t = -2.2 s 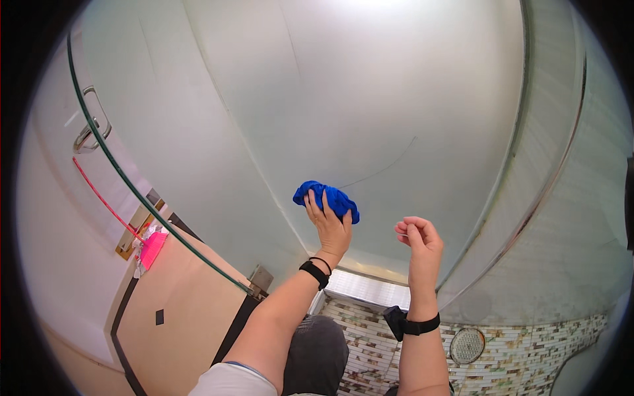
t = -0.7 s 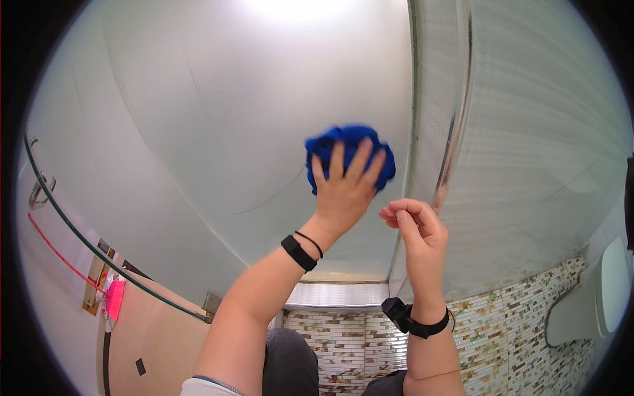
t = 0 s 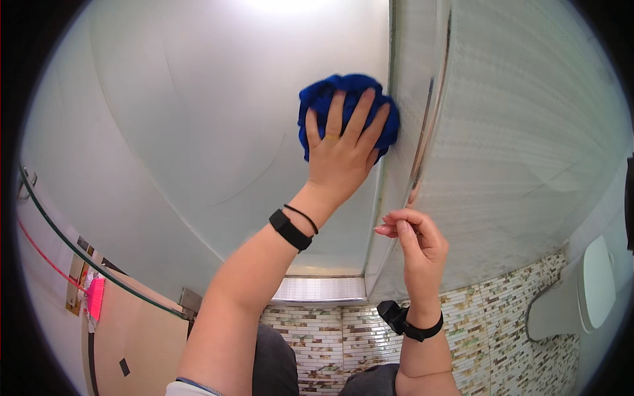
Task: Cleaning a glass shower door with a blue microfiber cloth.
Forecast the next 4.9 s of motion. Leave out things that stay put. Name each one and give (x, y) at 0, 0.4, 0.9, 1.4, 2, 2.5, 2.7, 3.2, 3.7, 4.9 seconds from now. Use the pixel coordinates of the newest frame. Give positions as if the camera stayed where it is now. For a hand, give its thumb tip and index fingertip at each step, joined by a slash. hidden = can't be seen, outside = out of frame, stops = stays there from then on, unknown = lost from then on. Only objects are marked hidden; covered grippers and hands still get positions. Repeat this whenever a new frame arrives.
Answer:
blue microfiber cloth: (348, 117) (357, 208) (404, 189) (388, 260) (388, 264) (386, 263) (380, 285) (388, 238) (360, 166) (309, 225)
left hand: (373, 147)/(389, 112) (366, 223)/(378, 199) (426, 198)/(390, 161) (406, 265)/(384, 238) (403, 268)/(385, 239) (407, 277)/(388, 247) (392, 283)/(378, 265) (399, 252)/(386, 224) (382, 186)/(394, 164) (320, 239)/(335, 228)
right hand: (406, 221)/(396, 215) (423, 232)/(414, 224) (435, 231)/(430, 222) (436, 239)/(429, 232) (406, 259)/(401, 253) (390, 253)/(384, 246) (378, 254)/(373, 248) (380, 254)/(375, 248) (375, 262)/(369, 255) (328, 294)/(321, 288)

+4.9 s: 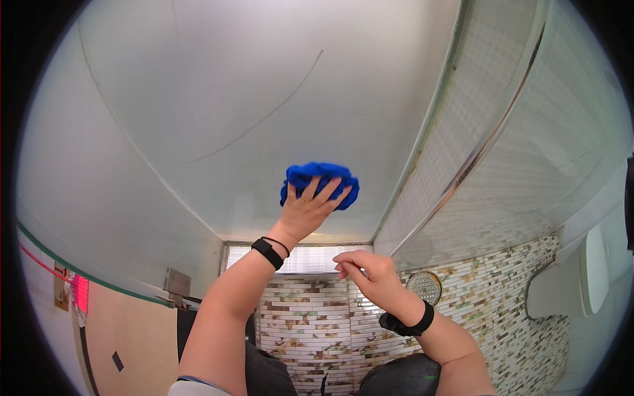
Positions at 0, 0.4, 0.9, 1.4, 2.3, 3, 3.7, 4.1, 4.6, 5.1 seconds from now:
blue microfiber cloth: (320, 186) (303, 134) (269, 200) (220, 128) (191, 159) (188, 165) (252, 239) (239, 209) (273, 234) (289, 214)
left hand: (331, 202)/(352, 189) (326, 159)/(342, 129) (287, 214)/(295, 198) (263, 137)/(235, 109) (215, 151)/(178, 145) (201, 156)/(166, 154) (245, 234)/(237, 236) (249, 197)/(219, 201) (279, 245)/(296, 237) (297, 225)/(317, 216)
right hand: (349, 266)/(341, 260) (338, 277)/(328, 269) (337, 275)/(327, 271) (332, 278)/(324, 274) (326, 282)/(320, 278) (330, 282)/(324, 279) (334, 285)/(329, 282) stops

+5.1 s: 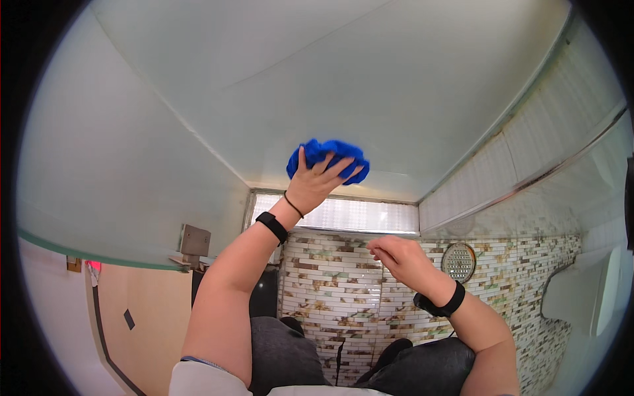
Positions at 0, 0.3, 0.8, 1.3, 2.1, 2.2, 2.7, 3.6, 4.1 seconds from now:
blue microfiber cloth: (328, 161) (347, 161) (378, 152) (375, 185) (391, 191) (395, 195) (454, 195) (423, 198) (375, 198)
left hand: (336, 176)/(361, 167) (356, 173)/(380, 164) (385, 169)/(413, 160) (382, 196)/(409, 195) (402, 203)/(418, 196) (404, 211)/(419, 205) (467, 209)/(451, 174) (420, 207)/(430, 186) (374, 206)/(393, 196)
right hand: (379, 252)/(375, 247) (381, 251)/(375, 245) (384, 256)/(379, 250) (386, 257)/(381, 252) (396, 258)/(391, 252) (396, 260)/(392, 254) (430, 267)/(419, 261) (405, 263)/(398, 258) (401, 266)/(396, 260)

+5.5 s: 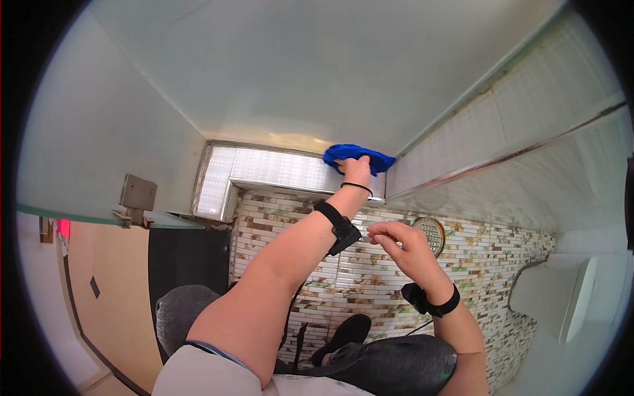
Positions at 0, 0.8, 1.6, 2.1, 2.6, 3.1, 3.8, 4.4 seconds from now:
blue microfiber cloth: (358, 158) (371, 165) (305, 169) (357, 184) (299, 173) (231, 158) (226, 180) (113, 59)
left hand: (364, 155)/(359, 153) (377, 183)/(385, 154) (322, 197)/(329, 172) (376, 218)/(386, 196) (306, 196)/(322, 179) (248, 166)/(238, 148) (243, 184)/(238, 172) (127, 73)/(149, 35)
right hand: (380, 239)/(375, 230) (384, 233)/(379, 225) (357, 235)/(352, 228) (358, 240)/(354, 232) (345, 234)/(339, 228) (340, 236)/(335, 229) (338, 233)/(332, 226) (155, 112)/(152, 99)

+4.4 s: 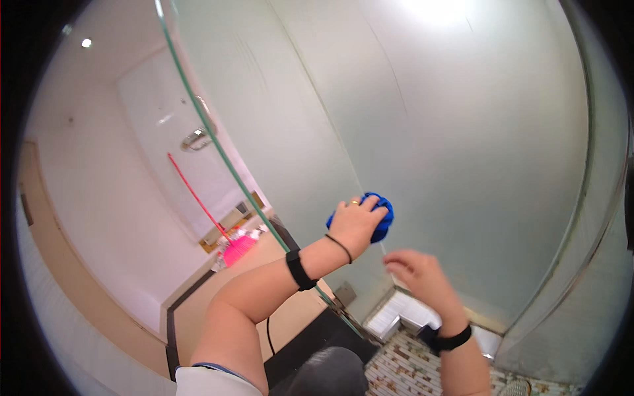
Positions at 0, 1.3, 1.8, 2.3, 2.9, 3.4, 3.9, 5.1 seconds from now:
blue microfiber cloth: (365, 217) (299, 150) (341, 199) (348, 253) (336, 266) (361, 248) (368, 274) (371, 289)
left hand: (372, 231)/(387, 216) (312, 154)/(313, 137) (358, 217)/(364, 192) (361, 269)/(366, 259) (348, 283)/(355, 265) (373, 260)/(380, 244) (380, 286)/(384, 275) (379, 298)/(382, 288)
right hand: (395, 268)/(393, 260) (386, 293)/(383, 290) (389, 294)/(386, 291) (397, 296)/(396, 291) (400, 300)/(399, 296) (414, 300)/(412, 299) (418, 308)/(417, 308) (429, 323)/(429, 323)

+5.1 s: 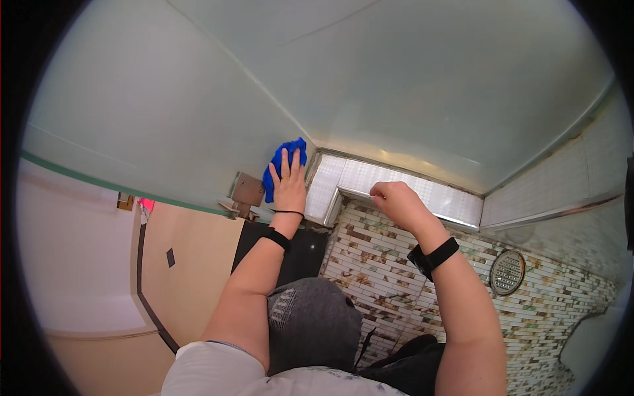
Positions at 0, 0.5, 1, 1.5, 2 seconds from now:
blue microfiber cloth: (285, 168) (291, 198) (326, 176) (324, 200) (331, 186)
left hand: (300, 176)/(299, 162) (306, 211)/(306, 199) (336, 193)/(331, 172) (344, 221)/(331, 198) (344, 204)/(340, 186)
right hand: (378, 197)/(378, 196) (384, 200)/(383, 199) (391, 206)/(391, 203) (417, 228)/(415, 227) (443, 249)/(443, 248)

